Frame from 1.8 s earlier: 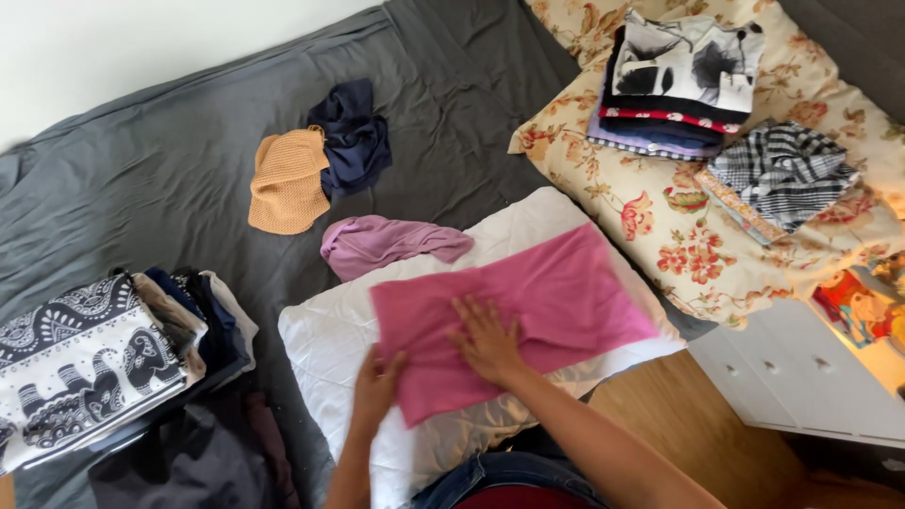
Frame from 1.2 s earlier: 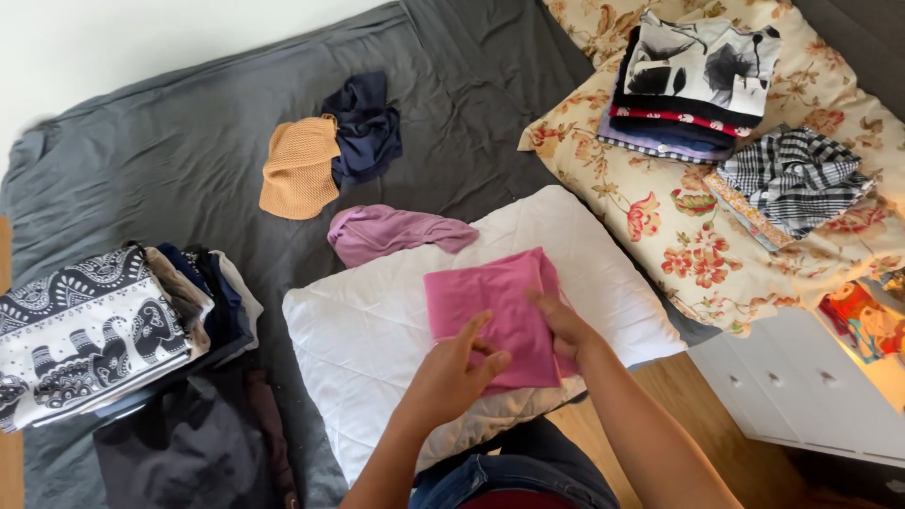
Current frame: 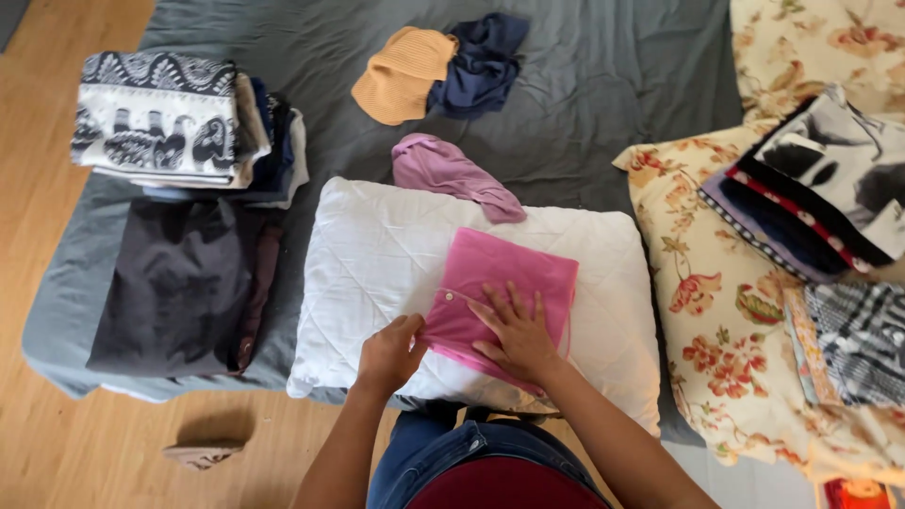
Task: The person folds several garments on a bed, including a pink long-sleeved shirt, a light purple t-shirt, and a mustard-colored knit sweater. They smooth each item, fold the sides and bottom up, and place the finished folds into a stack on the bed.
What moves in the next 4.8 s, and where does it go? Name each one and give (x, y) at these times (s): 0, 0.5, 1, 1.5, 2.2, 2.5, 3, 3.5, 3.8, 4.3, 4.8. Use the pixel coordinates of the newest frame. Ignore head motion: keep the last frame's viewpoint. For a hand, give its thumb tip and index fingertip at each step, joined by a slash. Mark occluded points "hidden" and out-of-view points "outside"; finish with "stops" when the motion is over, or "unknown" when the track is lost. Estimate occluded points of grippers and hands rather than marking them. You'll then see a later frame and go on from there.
pink buttoned shirt: (503, 304) (501, 303) (512, 309) (519, 235) (468, 294) (478, 290) (479, 296) (465, 324) (455, 335) (574, 327) (788, 192)
left hand: (426, 340)/(420, 330) (423, 356)/(418, 349) (480, 315)/(456, 299) (487, 275)/(518, 261) (437, 341)/(424, 344) (444, 335)/(435, 347) (443, 319)/(426, 324) (422, 349)/(427, 325) (388, 340)/(411, 328) (518, 282)/(536, 288) (768, 134)/(776, 138)
right hand: (472, 347)/(471, 301) (501, 396)/(481, 364) (566, 312)/(551, 316) (583, 210)/(514, 212) (534, 297)/(546, 285) (548, 289)/(551, 293) (544, 306)/(545, 277) (513, 338)/(496, 334) (492, 364)/(486, 341) (627, 368)/(632, 333) (891, 201)/(900, 185)

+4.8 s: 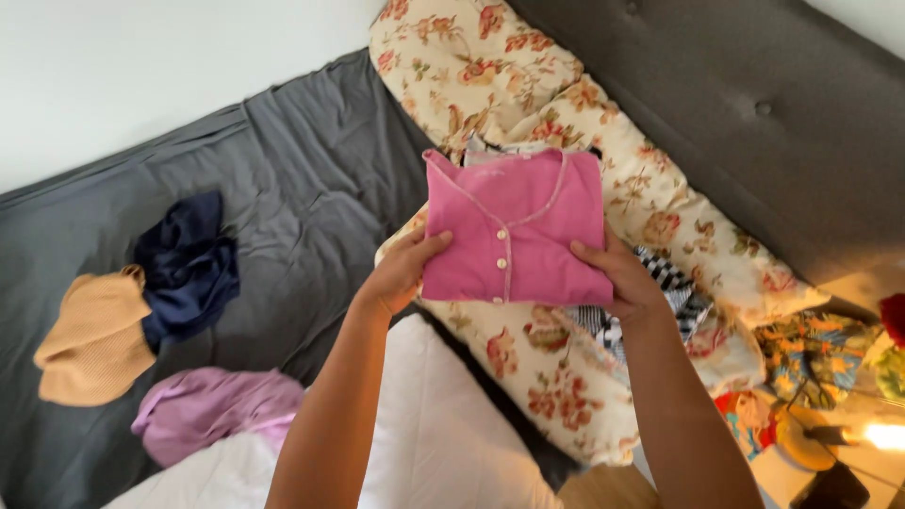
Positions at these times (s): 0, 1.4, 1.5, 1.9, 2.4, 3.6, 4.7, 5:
pink buttoned shirt: (515, 229) (515, 173) (519, 166) (529, 206) stops
light purple t-shirt: (215, 413) (215, 413) (215, 413) (229, 378) (315, 433) outside outside outside
left hand: (448, 233)/(462, 219) (494, 216)/(483, 188) (475, 228)/(462, 196) (321, 376)/(302, 360) (325, 500)/(334, 476) outside outside outside
right hand: (572, 241)/(574, 203) (532, 215)/(537, 188) (530, 218)/(536, 188) (419, 422)/(413, 388) (352, 474)/(362, 409) (359, 449)/(360, 432) outside outside

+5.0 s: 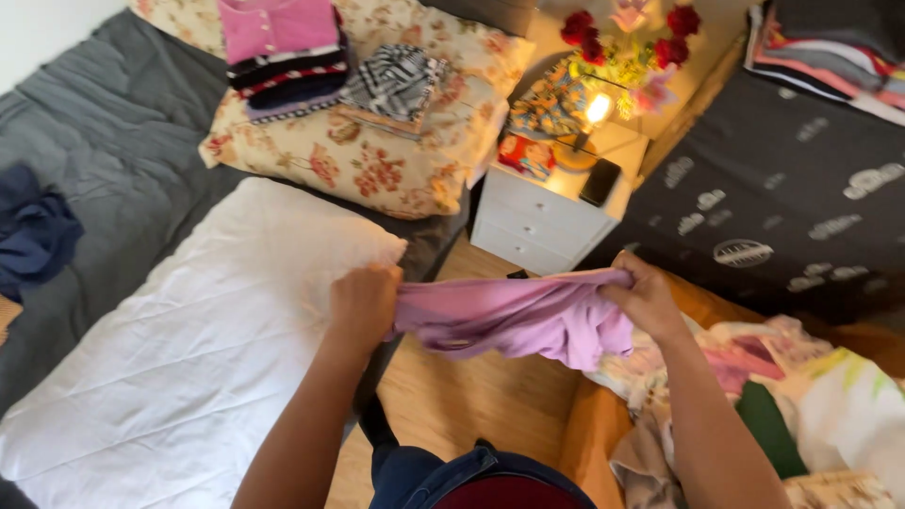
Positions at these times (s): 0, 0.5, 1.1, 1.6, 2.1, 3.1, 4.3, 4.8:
light purple t-shirt: (512, 317) (540, 325) (534, 335) (538, 334) (560, 335) (547, 382) (550, 392) (535, 411)
left hand: (394, 282)/(389, 284) (410, 272)/(419, 253) (418, 280)/(419, 267) (421, 289)/(414, 283) (412, 277)/(406, 276) (493, 342)/(482, 337) (508, 334)/(517, 353) (528, 345)/(520, 350)
right hand: (602, 293)/(607, 284) (618, 362)/(623, 335) (645, 341)/(647, 332) (641, 322)/(649, 318) (621, 307)/(634, 304) (570, 354)/(566, 340) (531, 391)/(524, 380) (531, 412)/(525, 407)

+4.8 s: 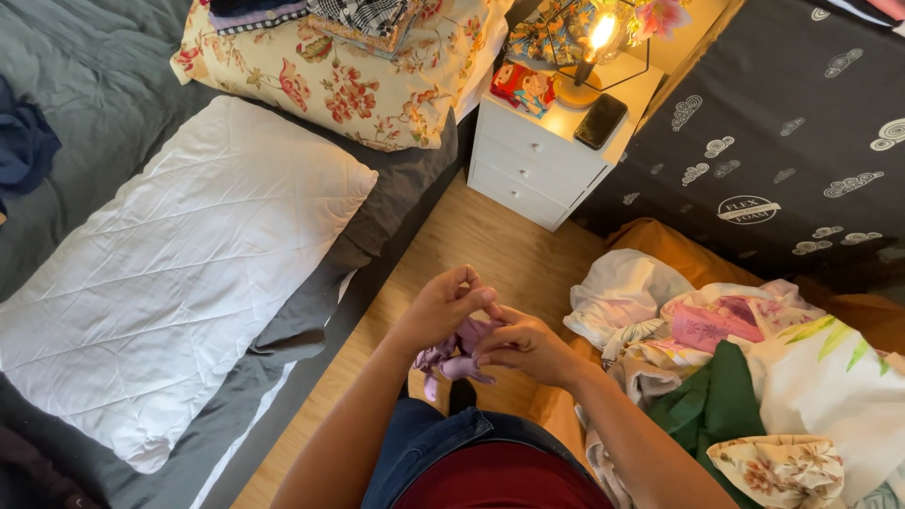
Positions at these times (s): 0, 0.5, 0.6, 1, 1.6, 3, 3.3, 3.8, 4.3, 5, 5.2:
light purple t-shirt: (455, 353) (503, 327) (513, 325) (546, 304) (507, 279) (259, 285) (98, 189) (242, 228) (245, 239) (260, 247) (262, 248)
left hand: (489, 294)/(481, 298) (474, 327)/(475, 323) (481, 325)/(489, 319) (495, 298)/(490, 290) (461, 278)/(467, 272) (153, 339)/(161, 324) outside (225, 303)/(234, 309) (273, 306)/(259, 315) (321, 347)/(311, 364) (290, 372)/(287, 379)
right hand: (484, 360)/(479, 354) (519, 308)/(518, 299) (523, 304)/(522, 294) (550, 292)/(549, 264) (587, 253)/(573, 233) (331, 195)/(339, 174) (120, 108)/(94, 30) (333, 219)/(339, 225) (317, 222)/(320, 246) (335, 266)/(336, 272) (350, 265)/(352, 267)

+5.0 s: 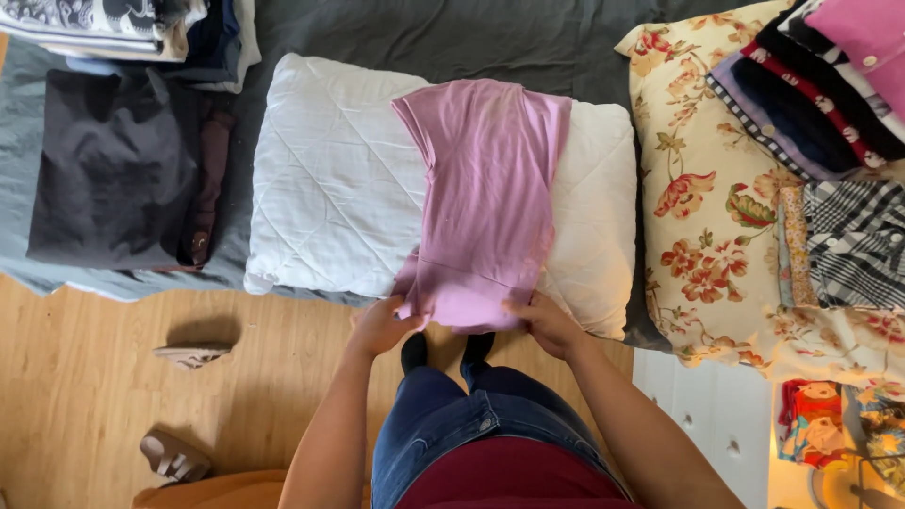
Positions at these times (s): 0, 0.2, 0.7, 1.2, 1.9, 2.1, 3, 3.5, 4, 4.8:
light purple t-shirt: (485, 202) (486, 205) (493, 195) (492, 207) (490, 219) (496, 217) (491, 193) (490, 198) (490, 190) (478, 208)
left hand: (424, 319)/(404, 310) (388, 308)/(380, 305) (443, 315)/(430, 293) (449, 394)/(439, 378) (386, 374)/(382, 374) (396, 342)/(390, 324) (423, 285)/(413, 280) (397, 307)/(404, 300) (433, 272)/(406, 243) (447, 244)/(442, 230)
right hand: (509, 299)/(500, 288) (515, 304)/(513, 296) (516, 319)/(513, 303) (510, 309)/(511, 301) (508, 320)/(521, 307) (507, 312)/(517, 303) (529, 284)/(527, 282) (544, 285)/(544, 285) (523, 282)/(527, 272) (519, 281)/(522, 276)

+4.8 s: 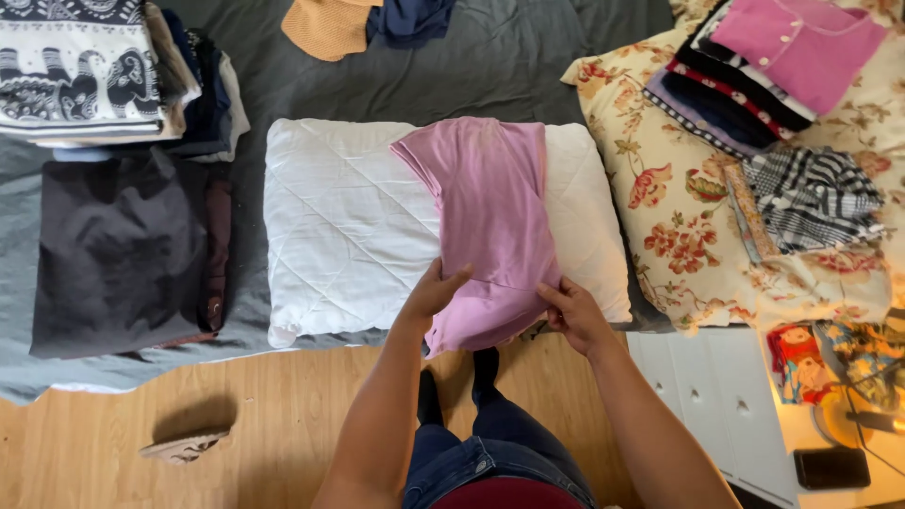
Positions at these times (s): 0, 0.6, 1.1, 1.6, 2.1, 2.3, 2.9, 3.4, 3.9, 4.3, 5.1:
light purple t-shirt: (489, 230) (494, 236) (568, 292) (542, 102) (471, 197) (468, 198) (468, 207) (464, 193) (471, 186) (474, 186) (473, 193)
left hand: (472, 266)/(456, 258) (472, 275)/(430, 223) (476, 346)/(491, 237) (470, 78)/(448, 14) (439, 269)/(431, 246) (445, 270)/(430, 261) (438, 275)/(424, 254) (488, 236)/(478, 197) (539, 261)/(540, 228) (547, 255)/(548, 245) (478, 196)/(478, 182)
right hand: (541, 285)/(539, 282) (569, 281)/(574, 274) (680, 306)/(726, 245) (653, 52)/(678, 2) (529, 273)/(530, 255) (526, 266)/(532, 262) (533, 253)/(542, 258) (512, 189)/(515, 203) (518, 176)/(522, 185) (517, 166)/(511, 183) (483, 149)/(480, 152)

